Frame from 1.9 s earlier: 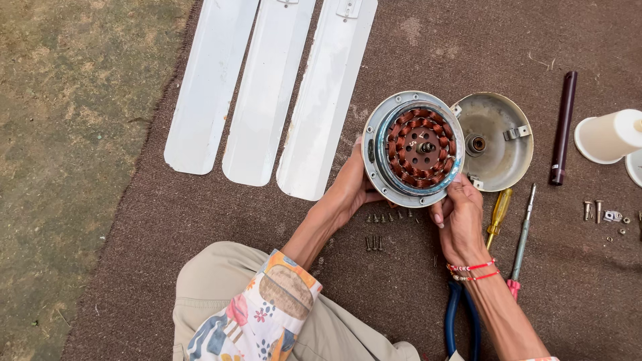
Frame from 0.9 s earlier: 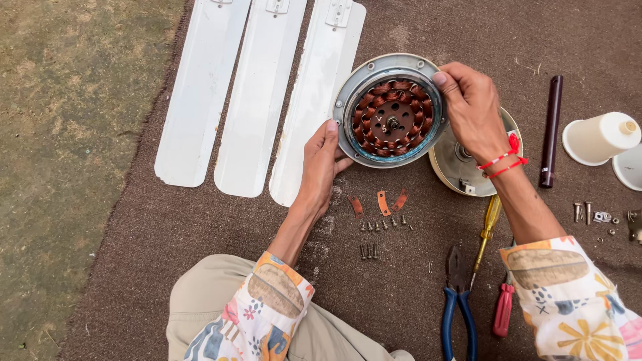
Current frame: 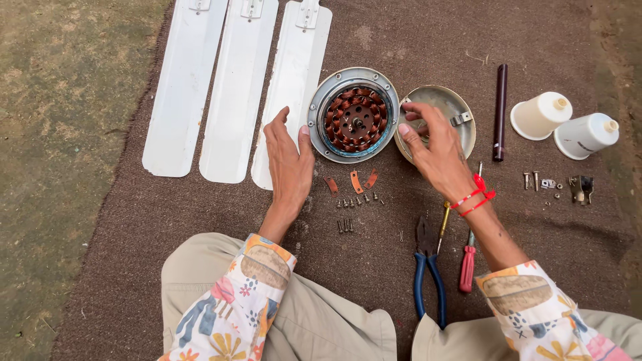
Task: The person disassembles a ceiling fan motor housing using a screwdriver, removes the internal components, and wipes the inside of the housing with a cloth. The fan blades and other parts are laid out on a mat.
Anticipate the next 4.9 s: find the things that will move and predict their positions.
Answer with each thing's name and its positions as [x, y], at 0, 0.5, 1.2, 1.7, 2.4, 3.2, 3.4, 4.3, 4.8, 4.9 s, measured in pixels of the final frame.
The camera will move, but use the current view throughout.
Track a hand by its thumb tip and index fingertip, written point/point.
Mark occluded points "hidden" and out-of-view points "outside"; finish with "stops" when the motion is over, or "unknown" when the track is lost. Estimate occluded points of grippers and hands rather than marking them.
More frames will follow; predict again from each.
yellow patterned cloth: hidden hidden outside outside outside outside outside outside [585, 339] [601, 326]
left hand: [304, 124]/[288, 109] [335, 214]/[312, 182] [374, 256]/[375, 218] [383, 266]/[398, 231] outside [627, 348]/[546, 243] [617, 268]/[597, 224] [506, 299]/[481, 252] [531, 305]/[507, 292] [512, 291]/[491, 266]
right hand: [400, 126]/[406, 104] [427, 252]/[433, 215] [440, 249]/[457, 214] [441, 255]/[455, 220] outside outside outside [627, 281]/outside [593, 254]/[592, 240] [601, 253]/[606, 240]

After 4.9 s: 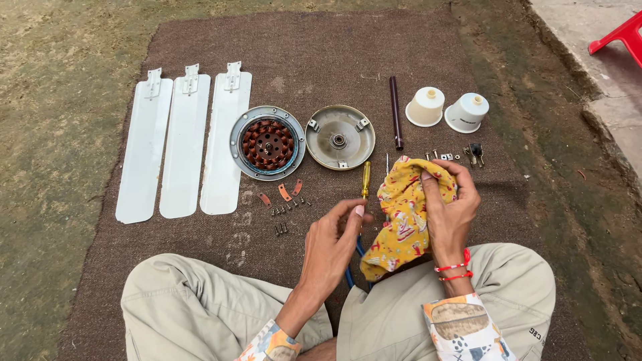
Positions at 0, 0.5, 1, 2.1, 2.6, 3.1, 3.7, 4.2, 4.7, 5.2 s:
round metal motor housing cover: [339, 137] [339, 137] [339, 137] [348, 133] [295, 184] [275, 192] [286, 194] [291, 188] [293, 194] [296, 195]
yellow patterned cloth: [404, 216] [373, 211] [413, 198] [405, 205] [336, 238] [295, 240] [313, 224] [330, 215] [306, 224] [314, 240]
left hand: [364, 216]/[363, 208] [365, 183]/[367, 180] [333, 177]/[322, 176] [324, 168]/[316, 154] [288, 231]/[281, 191] [280, 240]/[263, 203] [285, 245]/[268, 201] [289, 243]/[270, 198] [291, 244]/[279, 200] [294, 244]/[283, 201]
right hand: [422, 176]/[428, 167] [378, 197]/[378, 170] [429, 176]/[433, 162] [417, 179]/[440, 160] [342, 207]/[362, 181] [315, 214]/[309, 194] [319, 215]/[311, 205] [303, 235]/[296, 231] [319, 223]/[308, 211] [323, 230]/[301, 217]

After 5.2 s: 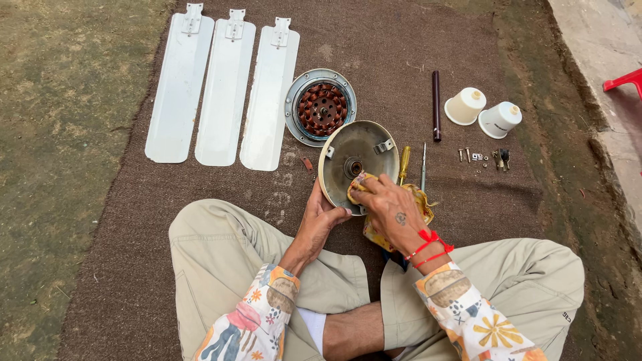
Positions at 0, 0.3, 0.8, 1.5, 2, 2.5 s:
yellow patterned cloth: [386, 210] [401, 209] [380, 174] [368, 181] [401, 221] [355, 211]
right hand: [377, 204]/[357, 188] [402, 190]/[387, 178] [370, 195]/[355, 175] [372, 204]/[354, 184] [418, 172]/[408, 160] [364, 199]/[349, 179]

